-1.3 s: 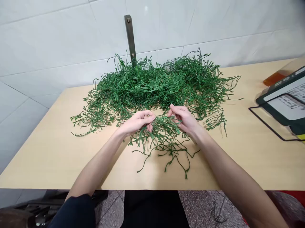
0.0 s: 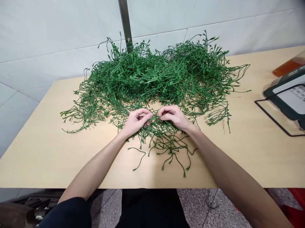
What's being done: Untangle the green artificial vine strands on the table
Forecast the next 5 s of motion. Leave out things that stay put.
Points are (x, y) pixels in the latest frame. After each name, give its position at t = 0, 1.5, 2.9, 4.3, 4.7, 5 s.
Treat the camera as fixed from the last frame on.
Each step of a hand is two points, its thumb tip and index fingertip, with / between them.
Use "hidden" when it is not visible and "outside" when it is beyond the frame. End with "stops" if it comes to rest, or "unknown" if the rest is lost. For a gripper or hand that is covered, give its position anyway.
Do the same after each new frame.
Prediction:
left hand: (156, 115)/(151, 117) (155, 115)/(153, 119) (152, 112)/(150, 114) (148, 109)/(147, 110) (149, 110)/(147, 110) (154, 112)/(153, 117)
right hand: (160, 118)/(160, 119) (160, 114)/(157, 117) (159, 106)/(160, 107) (152, 120)/(152, 111) (158, 108)/(159, 108) (160, 107)/(162, 108)

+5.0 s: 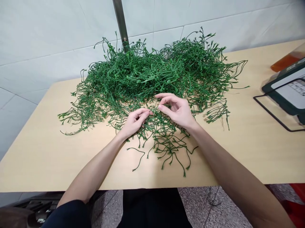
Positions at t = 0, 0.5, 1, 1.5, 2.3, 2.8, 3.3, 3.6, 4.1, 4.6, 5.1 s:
left hand: (151, 112)/(152, 116) (148, 109)/(148, 113) (152, 112)/(151, 117) (152, 113)/(151, 117) (153, 118)/(156, 120) (149, 111)/(149, 111) (149, 112)/(146, 112) (150, 112)/(147, 114) (152, 113)/(149, 115) (152, 114)/(149, 115) (152, 119)/(153, 119)
right hand: (157, 106)/(160, 107) (152, 117)/(153, 107) (154, 115)/(147, 115) (154, 114)/(150, 113) (157, 117)/(154, 120) (160, 113)/(153, 113) (153, 114)/(150, 115) (154, 112)/(151, 114) (153, 115)/(148, 115) (154, 116)/(151, 118) (156, 118)/(155, 124)

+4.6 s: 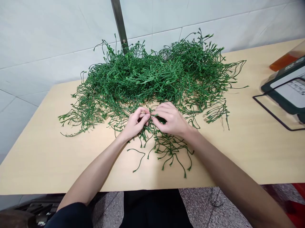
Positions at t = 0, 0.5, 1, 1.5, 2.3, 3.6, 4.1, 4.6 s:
left hand: (152, 115)/(149, 115) (152, 119)/(153, 120) (151, 114)/(147, 114) (152, 114)/(148, 115) (152, 115)/(148, 119) (151, 118)/(153, 120) (149, 112)/(147, 116) (148, 112)/(147, 112)
right hand: (154, 117)/(151, 118) (156, 119)/(155, 124) (154, 118)/(149, 116) (155, 111)/(151, 113) (154, 115)/(149, 116) (154, 118)/(155, 122) (159, 117)/(152, 115) (152, 114)/(153, 118)

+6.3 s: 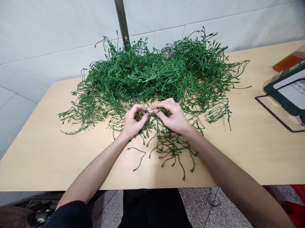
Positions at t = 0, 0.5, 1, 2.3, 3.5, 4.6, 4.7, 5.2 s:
small green artificial vine bunch: (161, 134) (161, 134) (162, 135) (158, 129) (160, 131) stops
right hand: (155, 110)/(151, 110) (152, 114)/(149, 109) (152, 112)/(151, 112) (146, 109)/(146, 108) (147, 111)/(148, 115) (153, 112)/(151, 116) (153, 113)/(150, 115) (146, 113)/(148, 113)

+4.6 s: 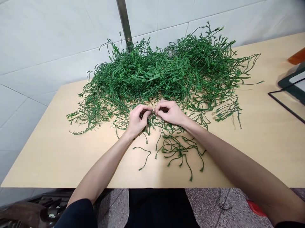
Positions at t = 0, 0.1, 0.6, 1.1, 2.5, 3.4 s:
left hand: (150, 111)/(152, 111) (150, 110)/(150, 108) (149, 108)/(150, 108) (149, 109)/(148, 108) (154, 112)/(156, 113) (148, 107)/(148, 105)
right hand: (158, 112)/(156, 116) (158, 112)/(155, 114) (151, 113)/(152, 112) (153, 107)/(153, 107) (156, 111)/(152, 114) (151, 115)/(149, 114)

